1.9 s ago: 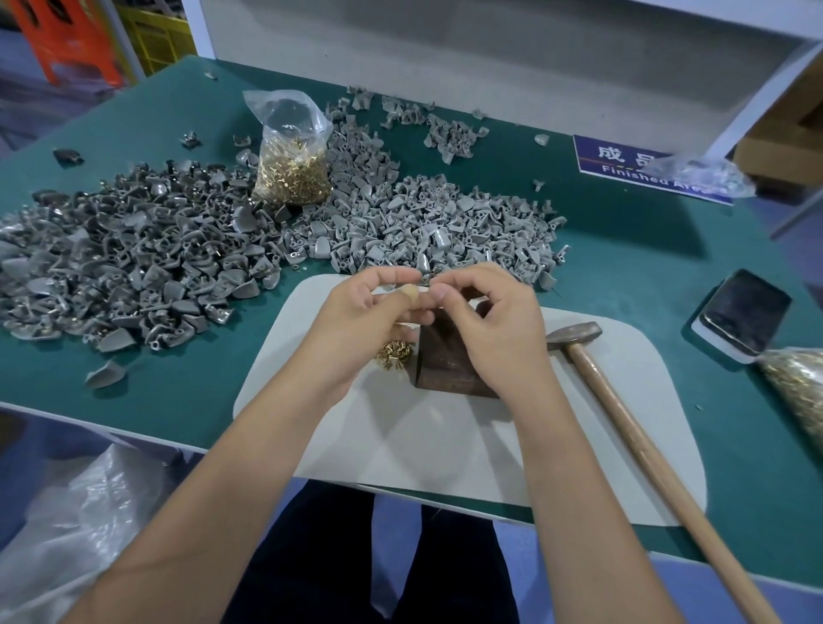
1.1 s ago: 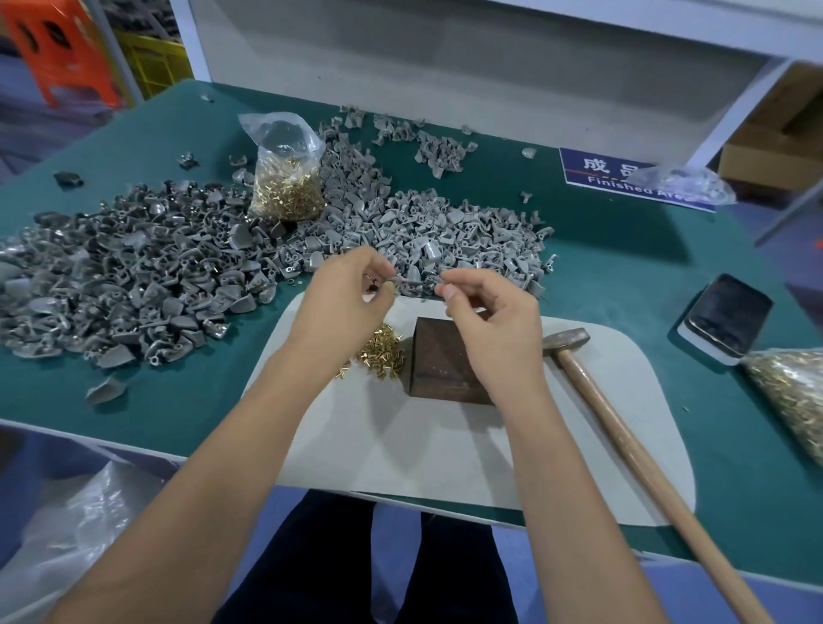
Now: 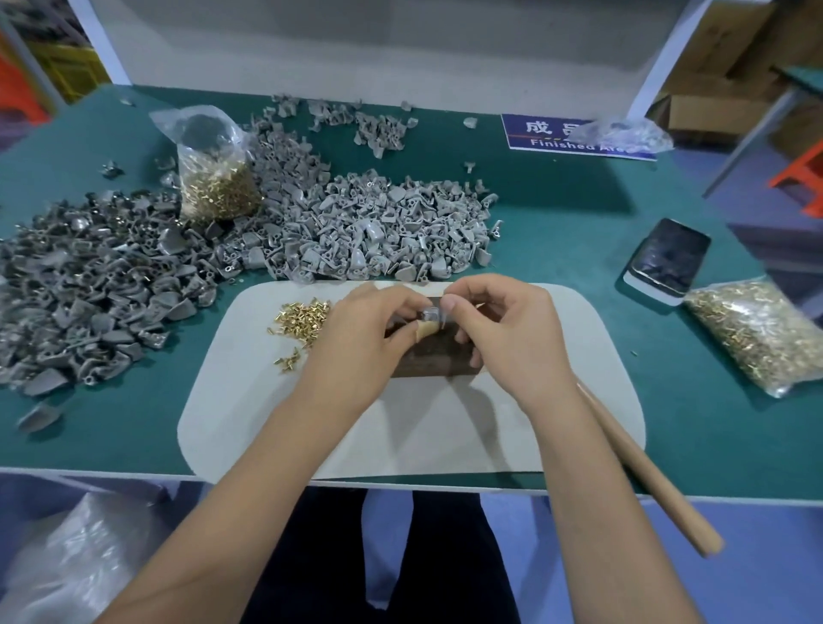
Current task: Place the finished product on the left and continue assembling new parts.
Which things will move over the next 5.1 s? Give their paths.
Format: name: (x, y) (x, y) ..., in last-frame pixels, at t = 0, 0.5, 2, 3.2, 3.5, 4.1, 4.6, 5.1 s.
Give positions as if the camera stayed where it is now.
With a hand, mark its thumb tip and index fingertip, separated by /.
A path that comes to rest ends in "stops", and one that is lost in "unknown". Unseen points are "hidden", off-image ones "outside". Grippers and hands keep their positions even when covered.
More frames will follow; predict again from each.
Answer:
wooden-handled hammer: (597, 414) (597, 414) hidden (504, 322) (500, 310) (459, 311) (455, 315) (460, 318)
left hand: (430, 319)/(433, 303) (423, 317)/(418, 309) (419, 317)/(416, 309) (419, 317)/(418, 317) stops
right hand: (449, 297)/(446, 296) (442, 313)/(434, 310) (434, 306)/(429, 312) (496, 316)/(486, 316) (499, 303)/(492, 290) (469, 313)/(465, 287) (467, 310)/(461, 289) (472, 318)/(464, 308)

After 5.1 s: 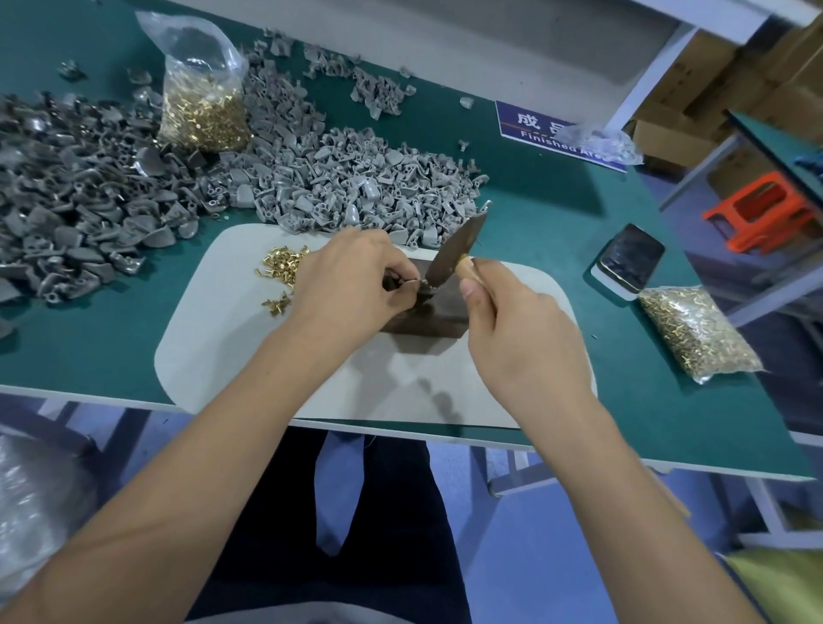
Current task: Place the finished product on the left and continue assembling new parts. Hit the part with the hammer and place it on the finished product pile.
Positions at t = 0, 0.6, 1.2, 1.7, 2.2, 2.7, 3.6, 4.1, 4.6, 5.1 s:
wooden-handled hammer: (469, 273) (494, 268) (475, 279) (477, 281) (480, 280) (559, 362) (521, 335) stops
small gray plastic part: (426, 289) (429, 285) (420, 285) (421, 285) (420, 285) (421, 284) (275, 256) (86, 266) (126, 285) (126, 284)
left hand: (411, 279)/(416, 278) (415, 277)/(418, 279) (416, 276)/(413, 279) (414, 279)/(411, 277) (412, 277)/(409, 278) (414, 279)/(415, 281) (262, 270)/(267, 256) (31, 267)/(25, 244) (62, 332)/(61, 304) (252, 311)/(257, 287)
right hand: (472, 279)/(462, 270) (490, 271)/(480, 269) (474, 280)/(466, 278) (476, 284)/(471, 285) (478, 280)/(474, 281) (516, 300)/(515, 269) (286, 255)/(284, 254) (103, 254)/(101, 257) (130, 262)/(132, 262) (295, 325)/(292, 326)

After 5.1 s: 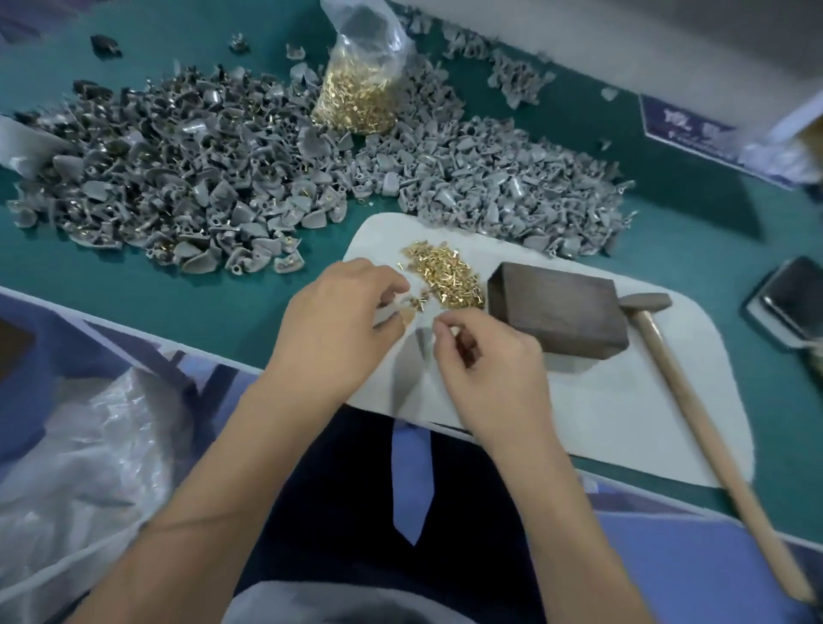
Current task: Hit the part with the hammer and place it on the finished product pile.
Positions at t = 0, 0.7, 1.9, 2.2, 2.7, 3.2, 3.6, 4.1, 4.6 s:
small brass rivet: hidden (502, 300) (599, 209) (591, 176) hidden hidden hidden hidden hidden
pile of light gray plastic parts: (514, 184) (514, 184) (514, 184) (514, 184) (528, 212) (528, 236) (522, 228) (524, 215) (539, 193)
left hand: (402, 307)/(409, 283) (502, 291)/(505, 307) (595, 202)/(605, 223) (564, 167)/(577, 189) (622, 159)/(608, 143) (640, 159)/(628, 139) (638, 188)/(635, 189) (623, 207)/(616, 205) (657, 231)/(667, 217)
right hand: (443, 327)/(440, 328) (514, 321)/(521, 293) (603, 221)/(605, 214) (601, 172)/(597, 180) (629, 199)/(627, 209) (626, 206)/(623, 216) (644, 207)/(639, 217) (657, 208)/(651, 214) (720, 245)/(708, 242)

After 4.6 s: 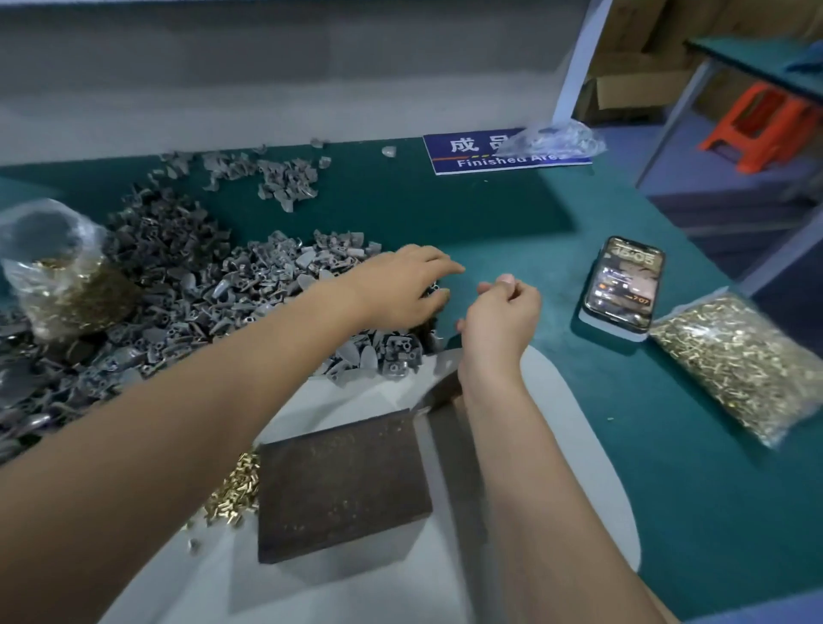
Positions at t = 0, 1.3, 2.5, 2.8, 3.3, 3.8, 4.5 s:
flat white box: (611, 328) (611, 328) (611, 328) (611, 328) (611, 328) (596, 287) (605, 324)
small gray plastic part: hidden (380, 325) (271, 370) (289, 369) (284, 365) (291, 367) (302, 368)
pile of light gray plastic parts: (328, 296) (293, 295) (308, 294) stops
left hand: (448, 289)/(458, 265) (380, 326)/(376, 321) (280, 370)/(269, 369) (297, 375)/(286, 364) (291, 369)/(284, 350) (297, 375)/(296, 352) (304, 388)/(310, 350)
right hand: (508, 280)/(494, 283) (448, 268)/(439, 279) (563, 295)/(553, 305) (583, 298)/(577, 292) (546, 296)/(536, 299) (586, 320)/(581, 333) (337, 360)/(326, 358)

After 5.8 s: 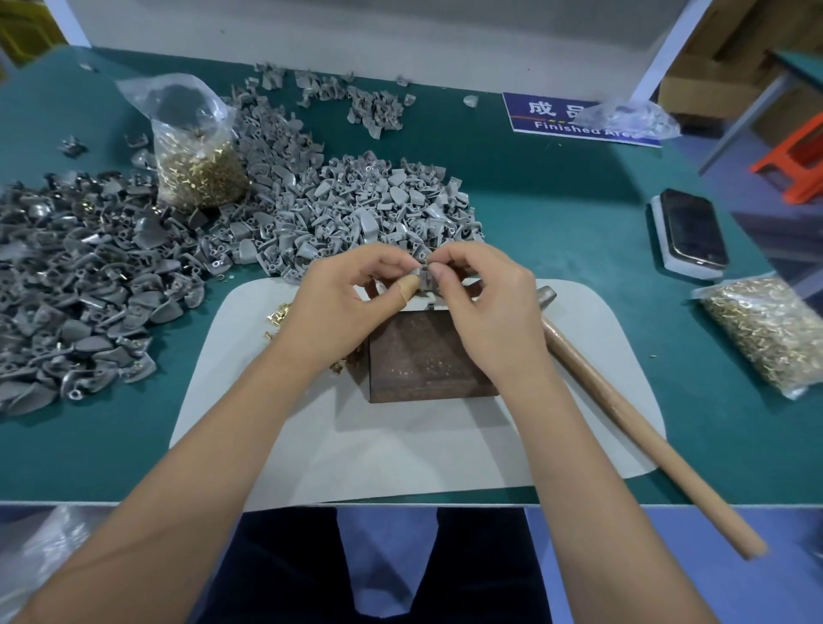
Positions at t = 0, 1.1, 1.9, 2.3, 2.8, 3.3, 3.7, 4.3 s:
wooden-handled hammer: (615, 408) (615, 408) (615, 408) (615, 408) (615, 408) (615, 408) (594, 374) (565, 328)
small gray plastic part: (426, 277) (415, 342) (413, 346) (417, 348) (413, 346) (419, 347) (422, 346) (426, 348)
small brass rivet: (430, 272) hidden (413, 345) hidden hidden hidden (423, 345) (425, 346)
left hand: (416, 277)/(420, 263) (410, 345)/(408, 336) (405, 348)/(405, 342) (407, 350)/(405, 342) (403, 348)/(402, 344) (408, 346)/(404, 339) stops
right hand: (439, 268)/(431, 264) (422, 335)/(417, 341) (422, 342)/(415, 341) (423, 339)/(425, 341) (445, 351)/(429, 347) (427, 338)/(422, 345) (438, 328)/(435, 317) (571, 327)/(554, 314)

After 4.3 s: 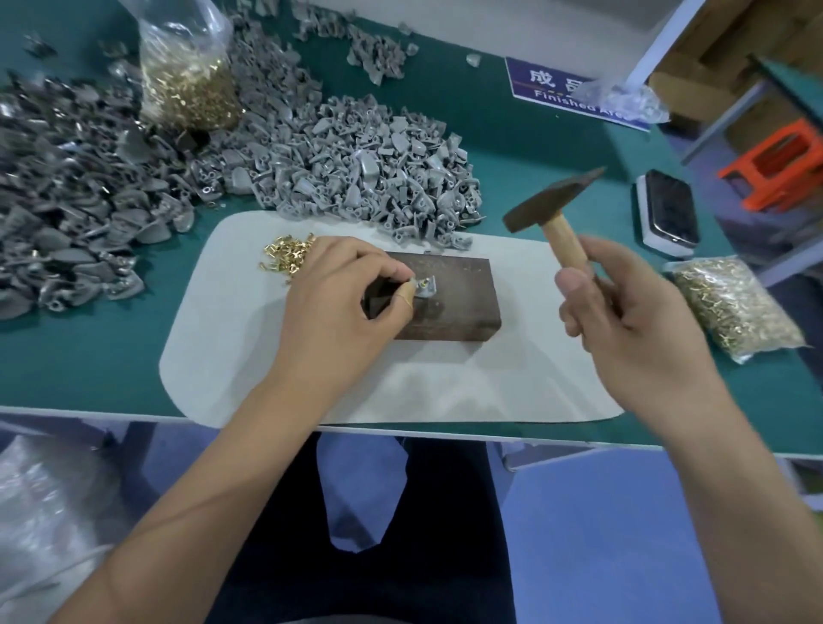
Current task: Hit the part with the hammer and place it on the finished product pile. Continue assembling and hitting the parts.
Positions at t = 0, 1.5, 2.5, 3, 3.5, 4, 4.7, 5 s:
wooden-handled hammer: (571, 257) (535, 252) (597, 354) (460, 263) stops
small gray plastic part: (424, 287) (426, 285) (425, 287) (372, 242) (133, 251) (162, 254) stops
left hand: (405, 286)/(406, 277) (415, 283)/(413, 282) (411, 284)/(413, 279) (362, 250)/(364, 239) (108, 262)/(95, 255) (115, 268)/(117, 268) (309, 308)/(294, 299) (305, 291)/(305, 296)
right hand: (567, 269)/(553, 256) (557, 251)/(528, 235) (564, 308)/(552, 282) (385, 249)/(381, 241) (136, 247)/(134, 251) (165, 230)/(150, 211) (384, 242)/(376, 246) (393, 238)/(378, 232)

